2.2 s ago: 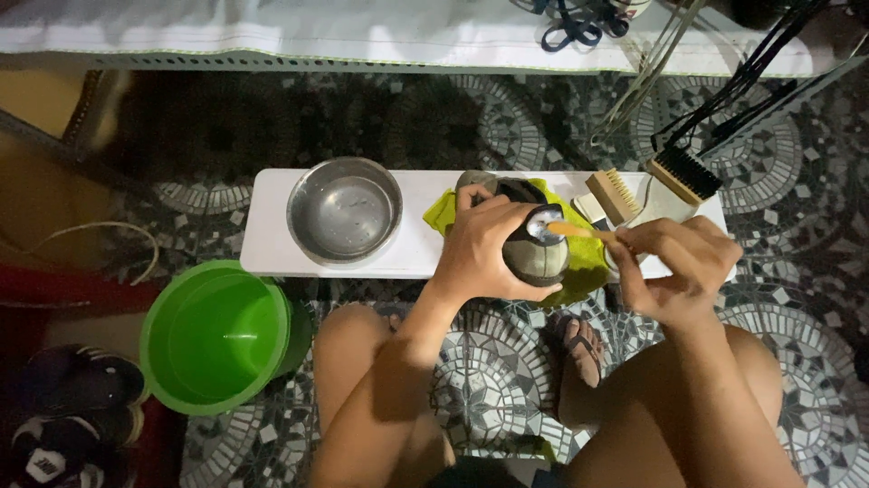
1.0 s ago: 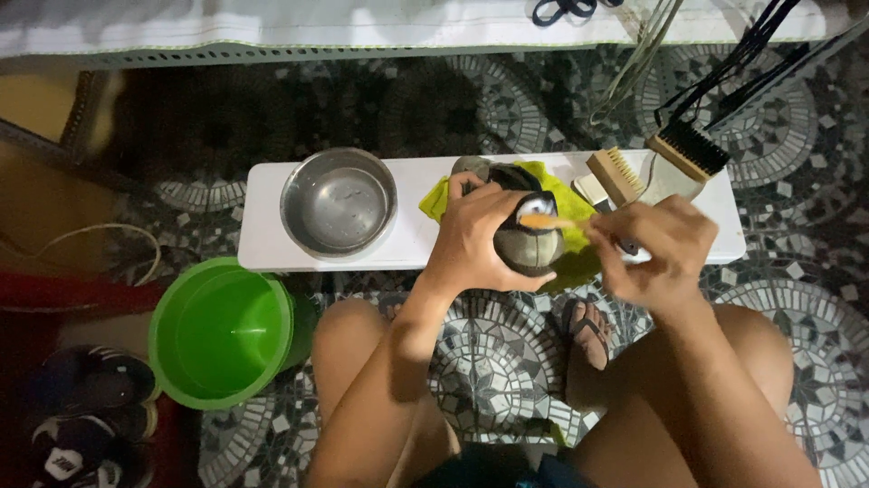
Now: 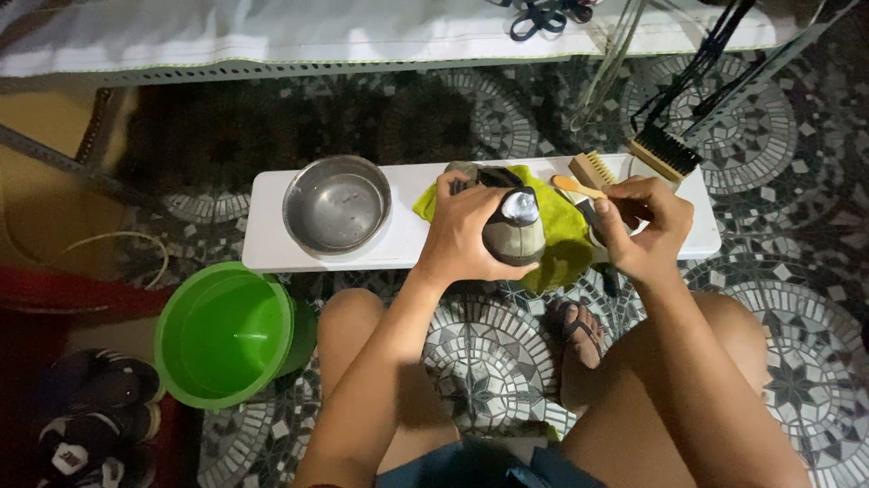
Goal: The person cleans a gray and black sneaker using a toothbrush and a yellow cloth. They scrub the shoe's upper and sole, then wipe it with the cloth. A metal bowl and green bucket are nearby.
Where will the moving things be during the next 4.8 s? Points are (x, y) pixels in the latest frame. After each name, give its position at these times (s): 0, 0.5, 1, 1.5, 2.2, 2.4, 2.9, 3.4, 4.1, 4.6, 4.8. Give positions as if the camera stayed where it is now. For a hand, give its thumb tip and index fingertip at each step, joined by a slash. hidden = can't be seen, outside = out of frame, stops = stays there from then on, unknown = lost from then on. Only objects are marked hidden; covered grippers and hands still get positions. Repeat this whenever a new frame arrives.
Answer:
gray and black sneaker: (505, 220) (508, 242) (493, 260) (495, 257) (496, 251) (499, 250) (500, 244) (512, 222) (518, 180) (508, 192) (502, 195)
orange toothbrush: (584, 190) (586, 218) (561, 266) (544, 255) (534, 258) (530, 264) (530, 247) (542, 192) (564, 175) (570, 179) (560, 185)
left hand: (535, 262)/(522, 199) (536, 281)/(516, 223) (525, 298)/(496, 250) (531, 301)/(512, 258) (531, 296)/(511, 248) (531, 299)/(511, 252) (540, 288)/(507, 240) (541, 259)/(511, 206) (554, 218)/(525, 173) (542, 233)/(513, 182) (537, 235)/(504, 188)
right hand: (599, 197)/(607, 196) (606, 226)/(605, 230) (573, 264)/(586, 265) (548, 261)/(569, 259) (543, 261)/(552, 267) (542, 266)/(549, 265) (543, 248)/(551, 248) (564, 159)/(585, 196) (601, 133)/(617, 168) (610, 137)/(623, 174) (598, 143)/(612, 178)

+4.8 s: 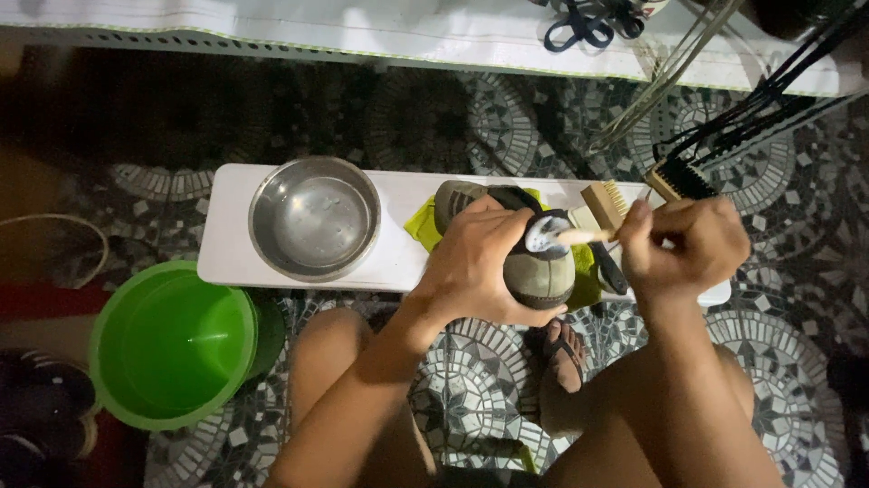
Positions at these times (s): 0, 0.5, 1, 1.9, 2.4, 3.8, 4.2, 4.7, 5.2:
gray and black sneaker: (525, 252) (517, 257) (511, 252) (505, 248) (506, 245) (531, 247) (528, 251) (525, 250) (512, 249)
orange toothbrush: (588, 236) (586, 228) (574, 275) (571, 232) (572, 253) (563, 241) (575, 230) (569, 240) (540, 252)
left hand: (564, 307)/(530, 244) (552, 312)/(525, 245) (541, 313)/(525, 227) (540, 312)/(515, 224) (540, 307)/(509, 225) (587, 297)/(532, 246) (577, 318)/(539, 237) (548, 290)/(541, 223) (541, 288)/(524, 223)
right hand: (643, 197)/(651, 237) (640, 197)/(651, 239) (608, 219)/(625, 251) (615, 197)/(614, 226) (607, 206)/(618, 232) (585, 231)/(625, 243) (593, 231)/(638, 246) (589, 234)/(628, 240) (563, 236)/(595, 243)

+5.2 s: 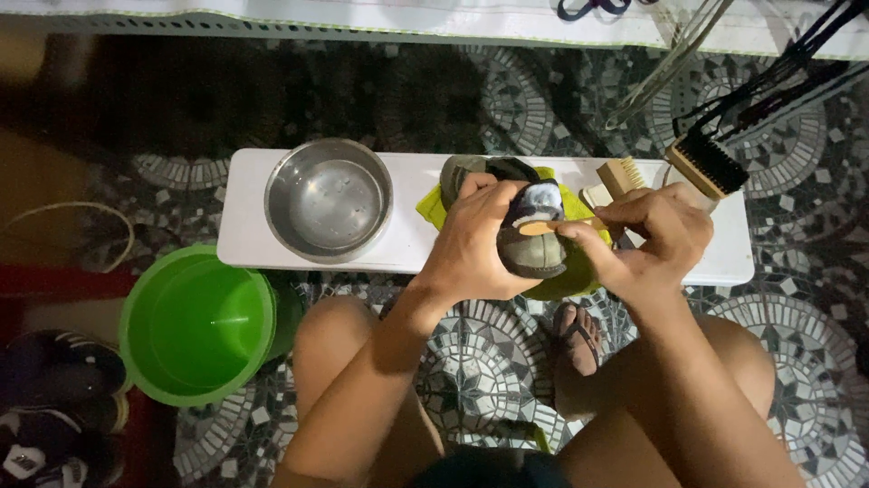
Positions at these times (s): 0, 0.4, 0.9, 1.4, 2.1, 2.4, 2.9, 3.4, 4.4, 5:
orange toothbrush: (551, 226) (586, 201) (590, 202) (589, 201) (597, 190) (589, 181) (563, 218) (593, 187) (577, 194) (591, 180)
left hand: (553, 263)/(535, 196) (557, 257)/(535, 187) (562, 258)/(535, 187) (564, 257)/(542, 187) (557, 266)/(527, 187) (555, 261)/(531, 188) (572, 260)/(537, 199) (585, 265)/(551, 189) stops
right hand: (574, 210)/(608, 216) (601, 196)/(629, 209) (603, 197)/(632, 211) (601, 204)/(633, 218) (611, 181)/(637, 195) (600, 178)/(633, 191) (574, 218)/(619, 215) (603, 192)/(644, 202) (592, 189)/(636, 205) (609, 181)/(645, 197)

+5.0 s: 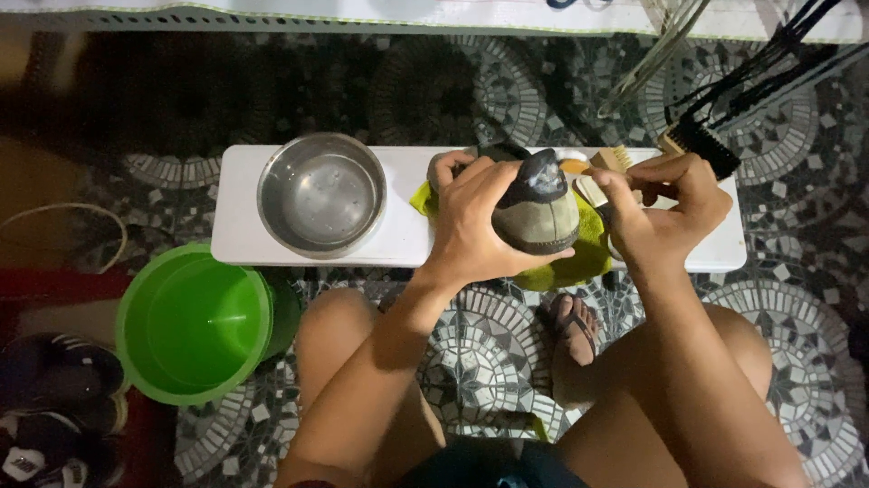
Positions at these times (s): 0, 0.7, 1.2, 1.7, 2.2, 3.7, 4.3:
gray and black sneaker: (528, 203) (522, 205) (520, 201) (512, 202) (512, 209) (524, 212) (529, 213)
orange toothbrush: (584, 168) (608, 200) (589, 205) (566, 235) (562, 218) (572, 201) (579, 212)
left hand: (577, 252)/(536, 178) (569, 267)/(525, 179) (561, 255)/(506, 169) (546, 261)/(491, 157) (538, 267)/(501, 178) (553, 263)/(518, 182) (553, 267)/(522, 182)
right hand: (601, 169)/(637, 184) (632, 179)/(646, 192) (630, 159)/(634, 199) (612, 174)/(620, 207) (613, 162)/(613, 201) (600, 182)/(588, 223) (613, 195)/(601, 234)

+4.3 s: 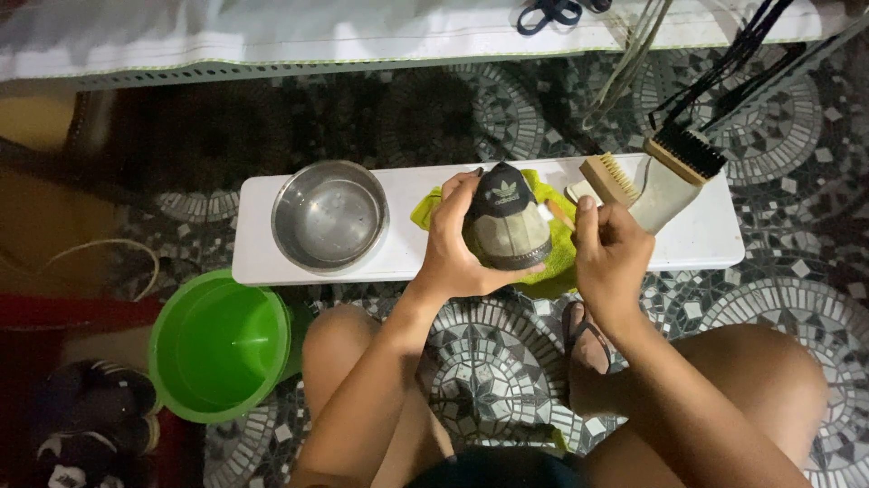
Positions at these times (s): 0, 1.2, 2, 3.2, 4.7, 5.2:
gray and black sneaker: (505, 217) (463, 217) (460, 218) (494, 230) (493, 224) (482, 216)
orange toothbrush: (561, 216) (510, 224) (497, 230) (532, 215) (564, 183) (556, 181)
left hand: (531, 265)/(497, 189) (483, 270)/(453, 197) (479, 269)/(452, 199) (527, 275)/(501, 212) (516, 267)/(493, 199) (517, 259)/(502, 198)
right hand: (590, 197)/(583, 234) (515, 220)/(539, 221) (514, 219)/(533, 229) (530, 230)/(577, 230) (587, 206)/(592, 189) (547, 215)/(556, 200)

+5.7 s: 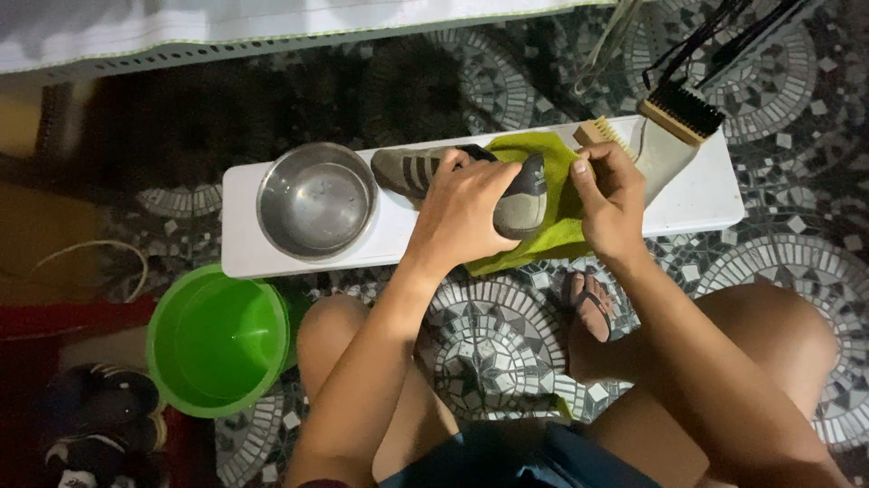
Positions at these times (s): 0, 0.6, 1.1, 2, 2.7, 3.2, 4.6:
gray and black sneaker: (459, 180) (455, 175) (446, 175) (454, 174) (477, 173) (463, 195) (494, 208)
yellow cloth: (550, 201) (559, 184) (572, 198) (555, 214) (581, 192) (514, 215) (541, 179)
left hand: (528, 229)/(528, 167) (526, 228)/(534, 173) (518, 222)/(537, 174) (518, 224)/(539, 165) (508, 219)/(524, 166) (523, 219)/(557, 156) (459, 270)/(491, 266)
right hand: (577, 162)/(574, 165) (545, 191)/(543, 196) (528, 215)/(541, 224) (520, 187)/(565, 119) (682, 148)/(644, 107) (589, 157)/(554, 146) (641, 79)/(643, 95)

